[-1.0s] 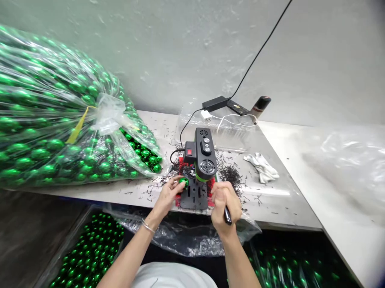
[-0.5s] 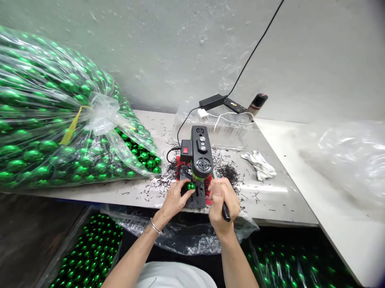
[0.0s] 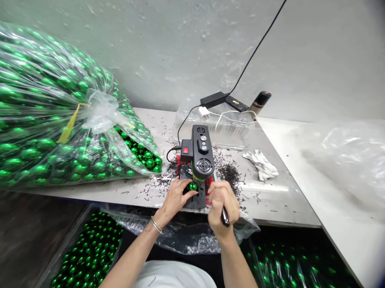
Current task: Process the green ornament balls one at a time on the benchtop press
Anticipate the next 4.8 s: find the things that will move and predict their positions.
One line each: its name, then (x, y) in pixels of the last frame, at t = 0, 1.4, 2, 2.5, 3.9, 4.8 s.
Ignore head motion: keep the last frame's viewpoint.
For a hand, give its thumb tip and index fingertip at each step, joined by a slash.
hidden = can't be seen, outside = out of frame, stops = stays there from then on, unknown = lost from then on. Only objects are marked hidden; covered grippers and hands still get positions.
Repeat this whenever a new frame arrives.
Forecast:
black press lever handle: (224, 214) (226, 211) (222, 212) (222, 212) (210, 214) (222, 211)
green ornament ball: (193, 187) (194, 213) hidden hidden hidden hidden
green ornament ball: hidden hidden (155, 163) (183, 183) (194, 187) hidden
left hand: (195, 190)/(193, 183) (191, 211)/(185, 186) (158, 166)/(157, 158) (183, 184)/(184, 175) (197, 190)/(194, 182) (165, 166)/(163, 165)
right hand: (216, 192)/(209, 205) (218, 187)/(213, 202) (215, 191)/(209, 204) (215, 190)/(209, 205) (209, 202)/(203, 207) (216, 190)/(210, 205)

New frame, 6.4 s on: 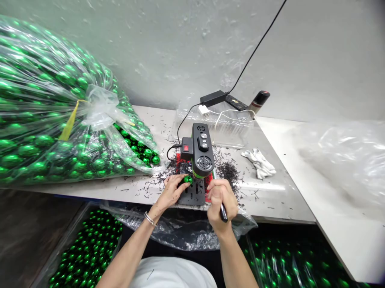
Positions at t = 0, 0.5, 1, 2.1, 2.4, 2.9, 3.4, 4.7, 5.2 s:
black press lever handle: (222, 210) (222, 209) (222, 209) (217, 213) (226, 205) (222, 209) (225, 206) (213, 210) (225, 206)
green ornament ball: (188, 180) (191, 184) (192, 185) (193, 185) (192, 209) hidden hidden hidden hidden
green ornament ball: hidden hidden hidden hidden hidden (159, 158) (183, 180) (194, 184) (193, 183)
left hand: (187, 183)/(189, 178) (191, 187)/(191, 180) (194, 186)/(193, 180) (195, 188)/(193, 179) (193, 210)/(187, 188) (163, 158)/(162, 157) (184, 180)/(182, 174) (194, 187)/(193, 179) (194, 188)/(192, 179)
right hand: (215, 189)/(208, 202) (215, 189)/(208, 202) (214, 189)/(208, 201) (215, 194)/(208, 203) (218, 184)/(213, 199) (215, 188)/(209, 202) (217, 185)/(211, 198) (211, 199)/(203, 203) (217, 188)/(210, 200)

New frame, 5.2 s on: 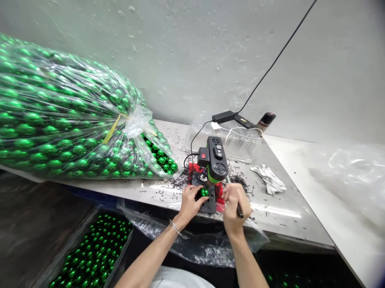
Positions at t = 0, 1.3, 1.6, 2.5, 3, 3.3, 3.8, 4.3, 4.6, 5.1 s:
black press lever handle: (238, 208) (236, 209) (236, 210) (235, 210) (234, 211) (229, 214) (226, 215) (230, 215) (240, 205) (237, 208)
green ornament ball: hidden (191, 188) (195, 187) (202, 192) (202, 192) (204, 193) (204, 194) (204, 194) (199, 206) hidden
left hand: (205, 196)/(203, 188) (192, 186)/(192, 181) (198, 187)/(195, 182) (205, 194)/(203, 187) (204, 196)/(203, 187) (205, 197)/(205, 188) (205, 198)/(204, 188) (206, 197)/(205, 187) (202, 213)/(201, 199) (175, 171)/(176, 168)
right hand: (230, 191)/(224, 203) (230, 191)/(224, 203) (229, 191)/(223, 202) (229, 193)/(222, 203) (228, 193)/(222, 203) (226, 200)/(218, 205) (224, 204)/(216, 207) (228, 198)/(221, 206) (232, 185)/(227, 199) (229, 190)/(224, 202)

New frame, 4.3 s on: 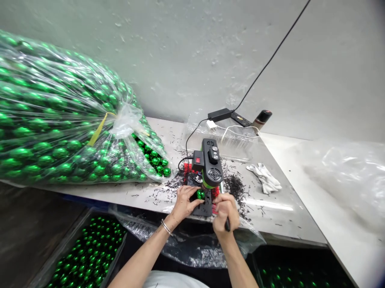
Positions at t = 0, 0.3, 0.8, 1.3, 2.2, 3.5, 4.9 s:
black press lever handle: (227, 221) (238, 211) (234, 214) (233, 214) (233, 215) (233, 216) (222, 221)
green ornament ball: (200, 194) (195, 208) hidden hidden hidden hidden hidden
green ornament ball: hidden (164, 173) (168, 170) (178, 177) (181, 192) (196, 192) (202, 191)
left hand: (202, 198)/(201, 188) (198, 215)/(197, 201) (170, 171)/(171, 168) (180, 177)/(178, 170) (180, 190)/(182, 180) (196, 195)/(195, 187) (201, 197)/(200, 190)
right hand: (225, 202)/(217, 210) (229, 190)/(224, 204) (226, 194)/(221, 208) (226, 195)/(221, 208) (226, 197)/(219, 208) (226, 197)/(219, 208) (219, 208)/(212, 211)

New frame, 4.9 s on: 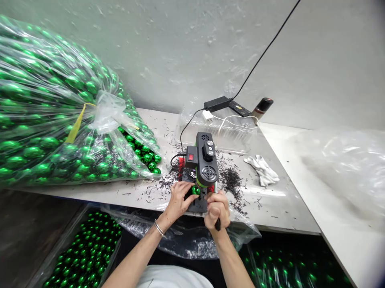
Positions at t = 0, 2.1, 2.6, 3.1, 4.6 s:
black press lever handle: (217, 220) (232, 205) stops
green ornament ball: (196, 190) (215, 244) hidden hidden hidden
green ornament ball: hidden hidden hidden (154, 162) (195, 191)
left hand: (196, 194)/(195, 186) (195, 228)/(195, 201) (159, 166)/(160, 163) (161, 161)/(160, 153) (194, 192)/(194, 184)
right hand: (214, 208)/(207, 210) (217, 236)/(213, 226) unknown

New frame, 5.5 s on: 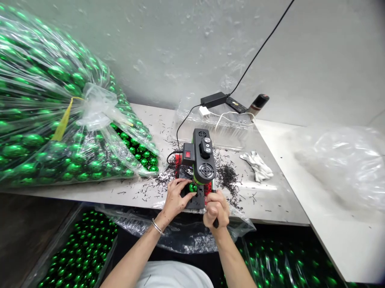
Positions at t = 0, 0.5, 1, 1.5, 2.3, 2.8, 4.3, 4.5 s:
black press lever handle: (215, 218) (218, 218) (226, 217) (224, 218) (234, 212) (230, 215) (229, 217) (226, 216)
green ornament ball: (193, 188) (192, 188) (175, 241) hidden hidden hidden hidden hidden
green ornament ball: hidden hidden hidden (153, 160) (191, 188) (191, 191) (186, 209) (187, 218)
left hand: (192, 191)/(191, 182) (194, 191)/(192, 182) (173, 184)/(170, 174) (151, 161)/(157, 158) (192, 190)/(191, 181) (193, 192)/(191, 184) (190, 207)/(183, 183) (157, 169)/(161, 161)
right hand: (212, 209)/(205, 210) (216, 204)/(208, 213) (219, 198)/(214, 213) (219, 198)/(212, 213) (224, 188)/(216, 203) (222, 193)/(215, 206) (221, 195)/(215, 210) (219, 196)/(212, 211)

